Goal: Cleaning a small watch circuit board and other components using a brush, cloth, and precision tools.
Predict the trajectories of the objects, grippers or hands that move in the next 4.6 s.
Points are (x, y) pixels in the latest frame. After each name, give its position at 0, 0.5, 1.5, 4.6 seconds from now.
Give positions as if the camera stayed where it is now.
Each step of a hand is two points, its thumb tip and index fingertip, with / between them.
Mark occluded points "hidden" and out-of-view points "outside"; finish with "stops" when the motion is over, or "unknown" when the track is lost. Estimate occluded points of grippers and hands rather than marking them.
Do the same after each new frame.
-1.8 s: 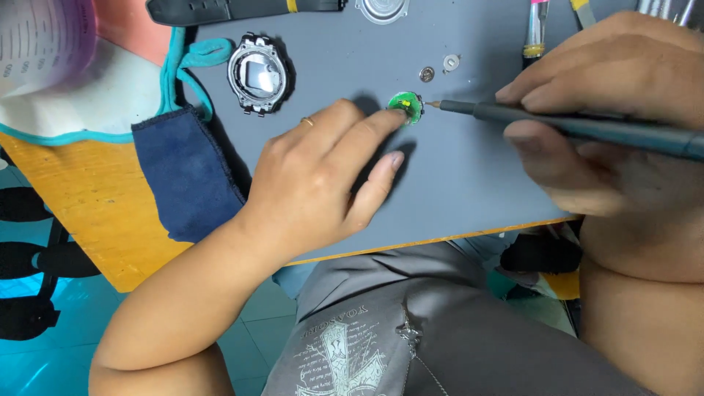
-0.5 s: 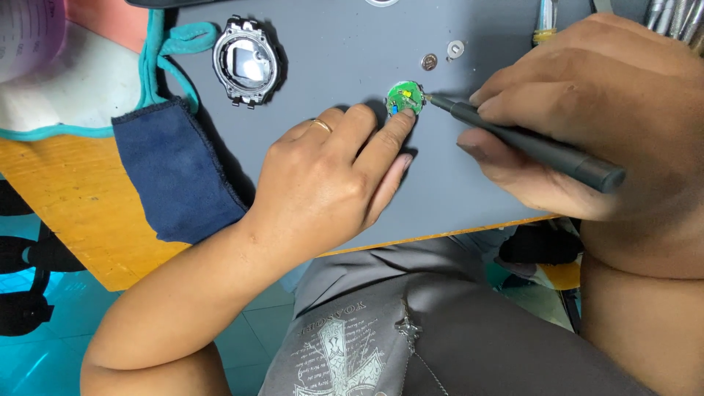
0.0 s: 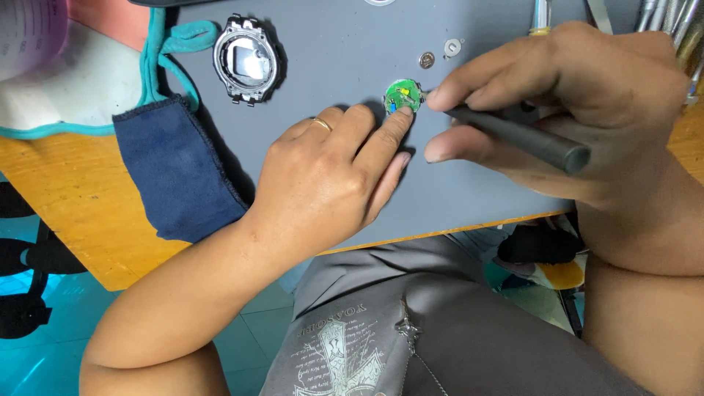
dark grey precision screwdriver: (509, 131) (517, 115) (513, 132) (531, 81)
left hand: (405, 152)/(404, 108) (406, 154)/(407, 112) (406, 156)/(404, 112) (324, 88)/(371, 88)
right hand: (423, 147)/(470, 112) (447, 140)/(489, 88) (435, 154)/(504, 112) (629, 109)/(602, 113)

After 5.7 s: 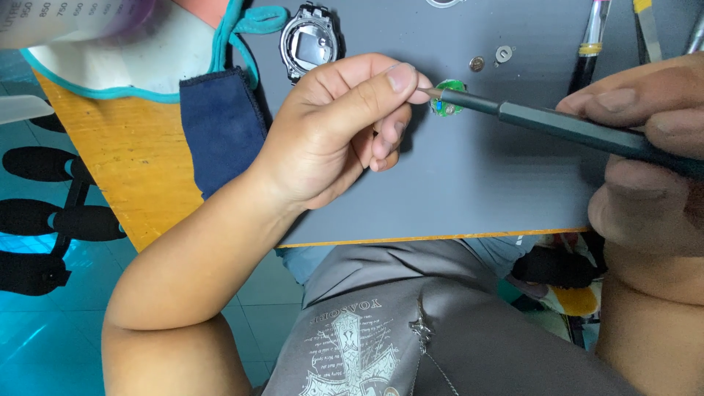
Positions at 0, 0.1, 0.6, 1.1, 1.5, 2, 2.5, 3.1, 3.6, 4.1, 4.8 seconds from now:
dark grey precision screwdriver: (572, 130) (572, 134) (569, 140) (569, 169) (570, 171) (570, 145) (579, 117) (581, 106) (553, 163) (531, 159) (528, 156)
left hand: (403, 79)/(426, 97) (403, 76)/(427, 94) (403, 74)/(427, 92) (400, 69)/(426, 82) (400, 69)/(427, 82) (401, 75)/(423, 89) (412, 90)/(429, 107) (384, 69)/(447, 77) (447, 192)/(452, 138) (445, 181)/(448, 117) (445, 181)/(451, 118)
right hand: (640, 164)/(661, 134) (631, 164)/(650, 137) (626, 175)/(641, 151) (602, 178)/(536, 132) (612, 195)/(568, 140) (652, 169)/(642, 152) (674, 151)/(665, 104) (667, 156)/(656, 137) (518, 178)/(539, 134) (506, 173)/(521, 136) (497, 170)/(516, 126)

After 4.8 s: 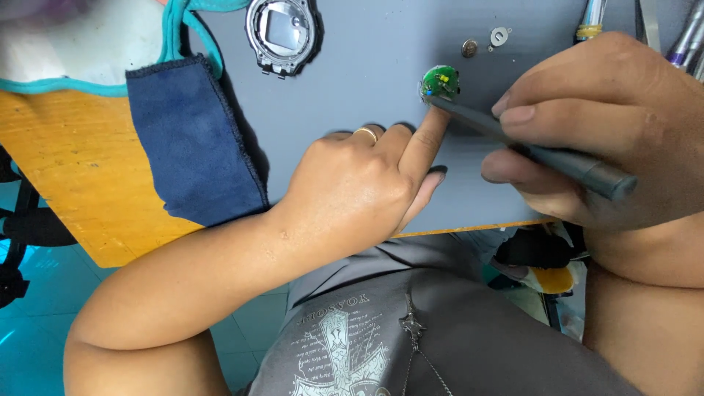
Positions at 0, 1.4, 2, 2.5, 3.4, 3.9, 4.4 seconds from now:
dark grey precision screwdriver: (531, 148) (538, 122) (532, 142) (537, 133) (534, 131) (526, 145) (517, 153)
left hand: (435, 174)/(442, 105) (438, 172)/(440, 106) (443, 173)/(442, 111) (442, 173)/(450, 101) (442, 173)/(447, 103) (441, 160)/(441, 109) (446, 174)/(443, 103)
right hand: (496, 164)/(519, 115) (533, 136)/(530, 79) (483, 174)/(511, 133) (504, 186)/(553, 81) (511, 147)/(520, 69) (465, 173)/(521, 108) (462, 172)/(503, 126)

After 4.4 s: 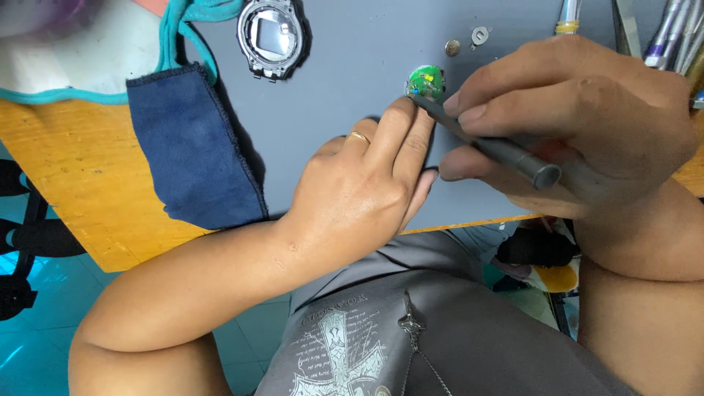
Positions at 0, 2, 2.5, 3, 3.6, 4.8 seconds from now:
dark grey precision screwdriver: (487, 143) hidden outside outside outside outside
left hand: (431, 170)/(424, 101) (431, 165)/(426, 115) (454, 177)/(452, 142) (451, 50)/outside outside/(445, 17) outside/(439, 36)

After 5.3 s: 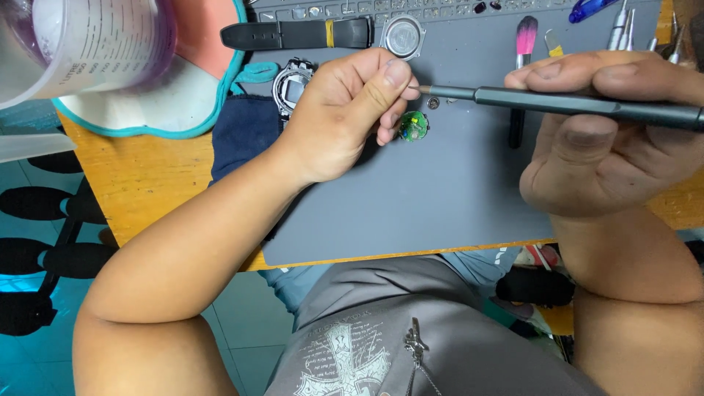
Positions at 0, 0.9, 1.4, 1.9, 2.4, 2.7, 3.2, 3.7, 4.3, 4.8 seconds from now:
dark grey precision screwdriver: (561, 103) (552, 106) (555, 95) (503, 128) (497, 129) (498, 129) (493, 129) (486, 120) (488, 116) (485, 113)
left hand: (402, 68)/(414, 98) (399, 63)/(423, 93) (435, 159)/(403, 175) (435, 180)/(423, 134) stops
right hand: (597, 120)/(612, 79) (574, 116)/(599, 84) (602, 110)/(610, 72) (481, 135)/(494, 115) (474, 130)/(487, 112) (475, 129)/(483, 113) (462, 134)/(484, 112) (461, 134)/(470, 107) (472, 137)/(499, 94) (485, 128)/(487, 78)

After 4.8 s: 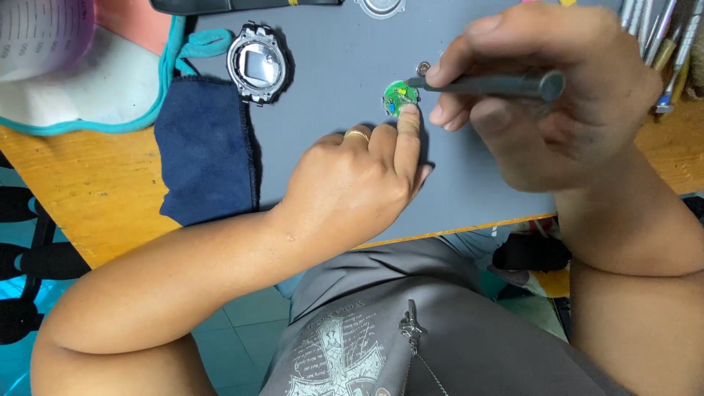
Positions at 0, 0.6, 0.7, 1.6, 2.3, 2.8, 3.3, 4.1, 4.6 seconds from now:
dark grey precision screwdriver: (487, 85) (487, 95) (488, 89) (484, 99) (483, 96) (571, 23) (564, 23) (552, 24) (570, 10)
left hand: (423, 162)/(407, 107) (422, 161)/(408, 108) (422, 161)/(408, 108) (420, 160)/(407, 109) (413, 163)/(410, 110) (414, 162)/(407, 109) (433, 165)/(423, 123) (367, 43)/(395, 6) (376, 56)/(392, 31)
right hand: (488, 105)/(489, 34) (448, 110)/(489, 70) (444, 110)/(497, 59) (442, 114)/(485, 78) (458, 106)/(455, 70) (569, 19)/(559, 4) outside/(653, 26) (657, 52)/outside (698, 46)/outside

